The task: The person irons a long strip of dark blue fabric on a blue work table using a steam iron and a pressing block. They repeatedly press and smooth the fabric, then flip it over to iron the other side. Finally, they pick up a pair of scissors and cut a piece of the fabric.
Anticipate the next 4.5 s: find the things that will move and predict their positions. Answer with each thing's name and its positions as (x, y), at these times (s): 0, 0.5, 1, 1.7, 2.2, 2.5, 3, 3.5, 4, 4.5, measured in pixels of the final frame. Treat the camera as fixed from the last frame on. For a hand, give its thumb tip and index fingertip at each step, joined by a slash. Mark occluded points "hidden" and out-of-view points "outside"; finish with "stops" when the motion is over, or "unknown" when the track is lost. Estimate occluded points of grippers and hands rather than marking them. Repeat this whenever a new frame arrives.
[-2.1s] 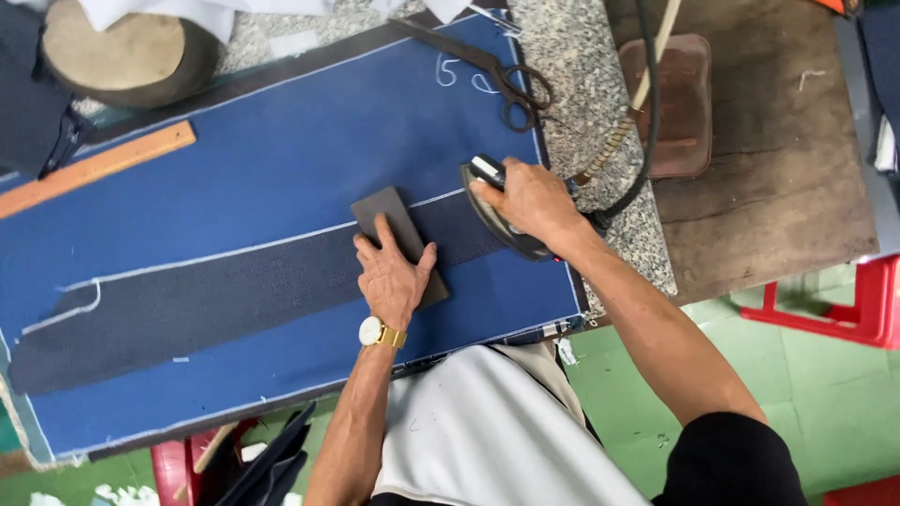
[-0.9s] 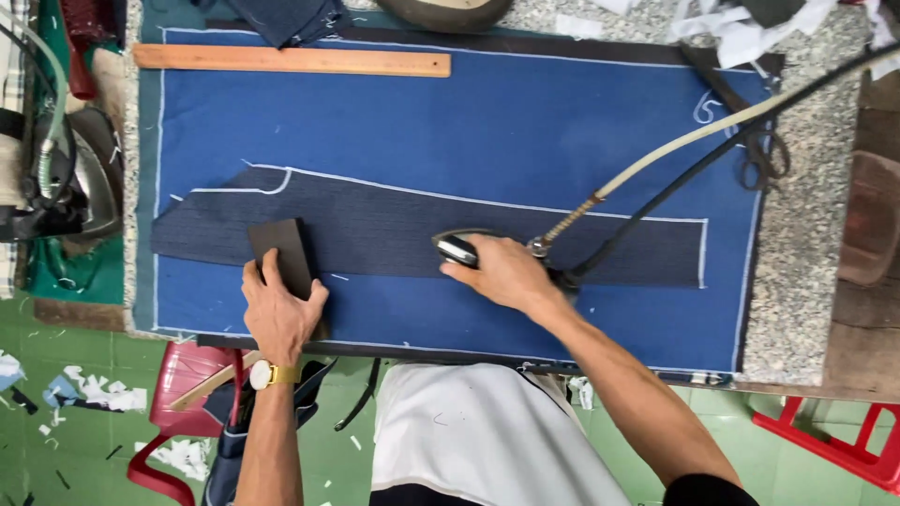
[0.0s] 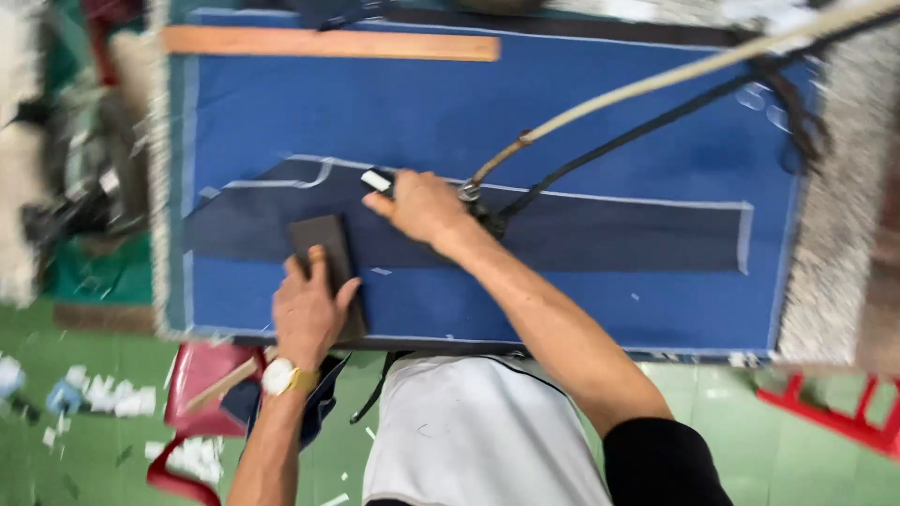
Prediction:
black and steel steam iron: (422, 208) (625, 249) (792, 234) (609, 251) (456, 244) (517, 257) (726, 240) (793, 241) (630, 259) (438, 233)
dark rectangular pressing block: (326, 274) (339, 272) (349, 275) (334, 278) (333, 276) (333, 275) (337, 277) (345, 275) (331, 278) (325, 276)
right hand: (368, 196)/(400, 196) (594, 214)/(615, 226) (797, 180)/(799, 209) (563, 238)/(574, 230) (394, 239)/(424, 234) (465, 241)/(488, 237) (719, 197)/(730, 211) (796, 188)/(801, 215) (593, 243)/(604, 233) (386, 222)/(407, 211)

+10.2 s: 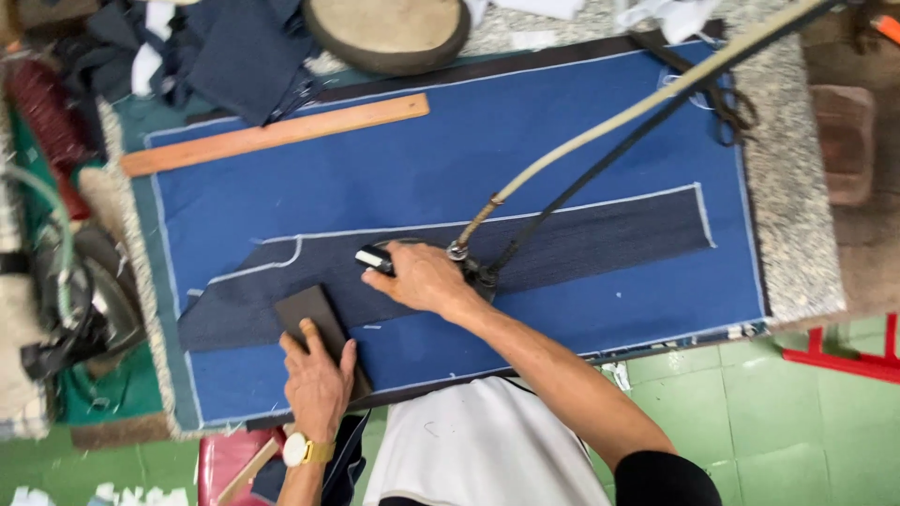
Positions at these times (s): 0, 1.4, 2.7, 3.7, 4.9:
black and steel steam iron: (423, 274) (645, 252) (663, 261) (740, 242) (745, 245)
dark rectangular pressing block: (322, 344) (342, 333) (441, 295) (538, 286) (611, 265)
left hand: (351, 344)/(305, 321) (374, 344)/(334, 316) (441, 323)/(456, 288) (538, 317)/(558, 283) (606, 293)/(637, 261)
right hand: (365, 273)/(392, 265) (625, 214)/(652, 239) (630, 229)/(649, 230) (720, 201)/(753, 198) (718, 223)/(732, 216)

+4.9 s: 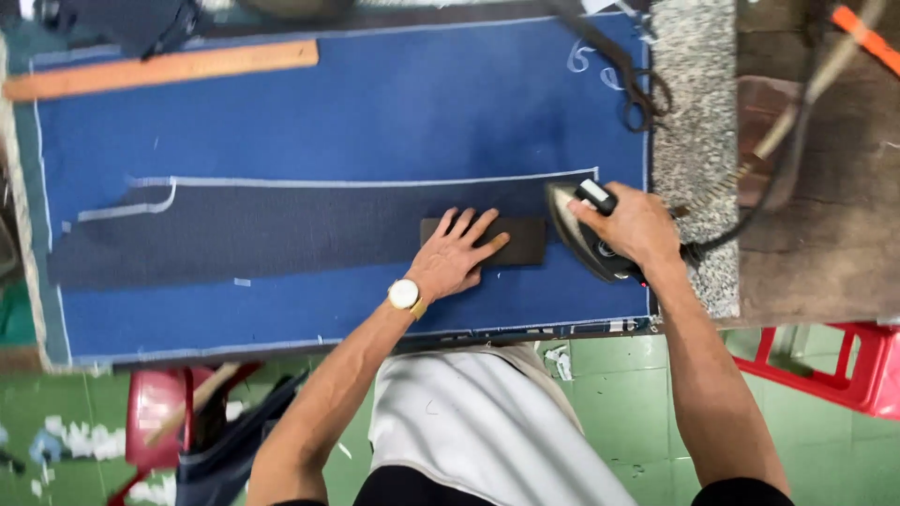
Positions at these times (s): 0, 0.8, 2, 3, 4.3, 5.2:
black and steel steam iron: (602, 231) (385, 251) (617, 207) (628, 184) (188, 173) (481, 186)
dark rectangular pressing block: (482, 240) (231, 252) (250, 252) (555, 245) stops
left hand: (476, 269)/(507, 238) (238, 282)/(217, 224) (259, 277)/(246, 224) (545, 270)/(545, 236) (206, 279)/(179, 261) (208, 280)/(178, 258)
right hand: (572, 203)/(599, 201) (312, 290)/(351, 264) (588, 172)/(616, 177) (597, 174)/(613, 163) (99, 197)/(141, 172) (429, 200)/(454, 186)

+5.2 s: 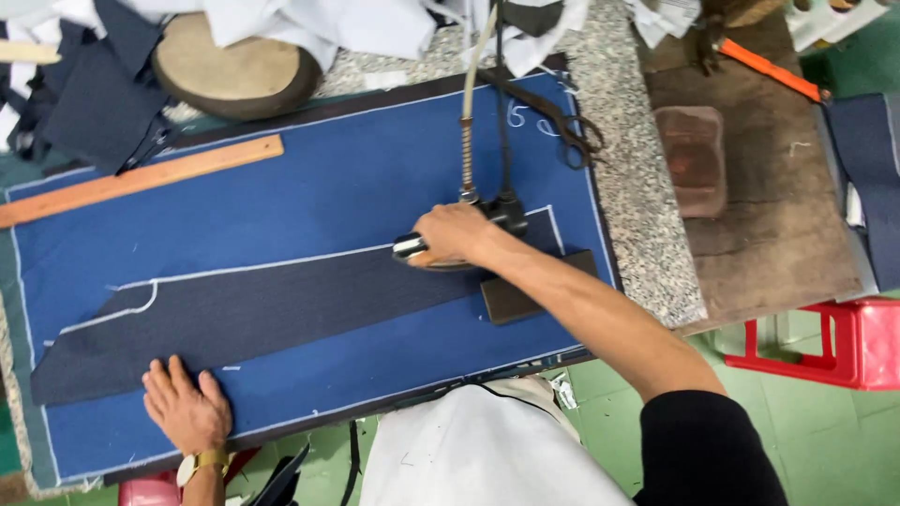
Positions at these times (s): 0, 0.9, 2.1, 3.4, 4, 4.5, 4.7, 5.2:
black and steel steam iron: (457, 240) (554, 210) (434, 253) (471, 147) stops
dark rectangular pressing block: (540, 287) (550, 287) (222, 351) (223, 202) stops
long dark blue fabric strip: (302, 299) (302, 299) (302, 299) (302, 299) (328, 295) (348, 279) (385, 291) (356, 312)
left hand: (204, 374)/(172, 357) (553, 329)/(539, 277) (224, 389)/(209, 341) (241, 233)/(240, 200) (305, 357)/(291, 340) (184, 376)/(171, 352) (138, 387)/(144, 370) (71, 357)/(77, 343)
right hand: (411, 262)/(432, 245) (517, 206)/(533, 198) (375, 273)/(392, 255) (526, 240)/(527, 232) (549, 262)/(546, 256) (598, 206)/(594, 200) (624, 219)/(625, 220) (565, 234)/(562, 227)

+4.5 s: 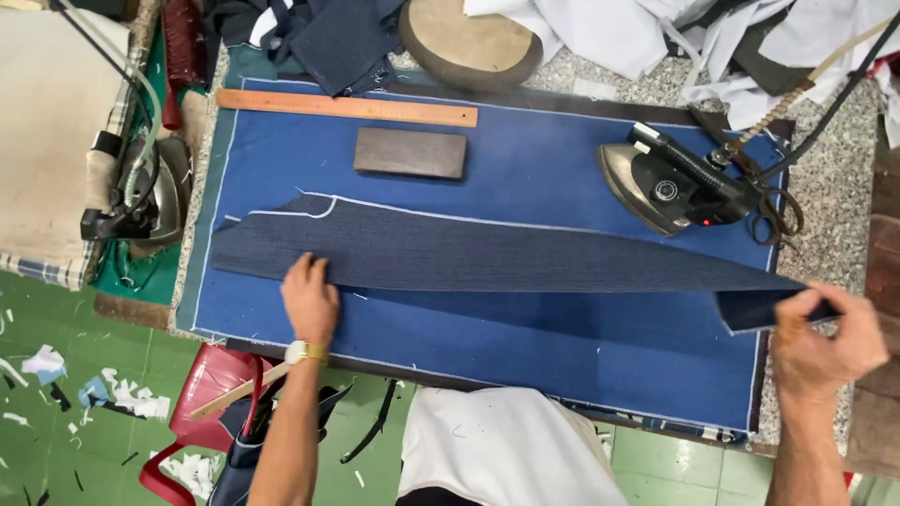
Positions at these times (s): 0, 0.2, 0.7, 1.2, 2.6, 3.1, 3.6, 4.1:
long dark blue fabric strip: (485, 257) (518, 282) (480, 289) (465, 274) (450, 275) stops
left hand: (324, 284)/(323, 260) (289, 278)/(298, 266) (260, 232)/(264, 222) (391, 252)/(370, 221) (492, 293)/(475, 246) (492, 297)/(478, 252) (495, 294)/(479, 251) (488, 297)/(473, 250)
right hand: (818, 291)/(815, 283) (848, 316)/(852, 317) (736, 302)/(735, 294) (678, 294)/(723, 286) (544, 296)/(593, 254) (613, 308)/(653, 278) (702, 185)/(721, 147) (626, 162)/(640, 132)

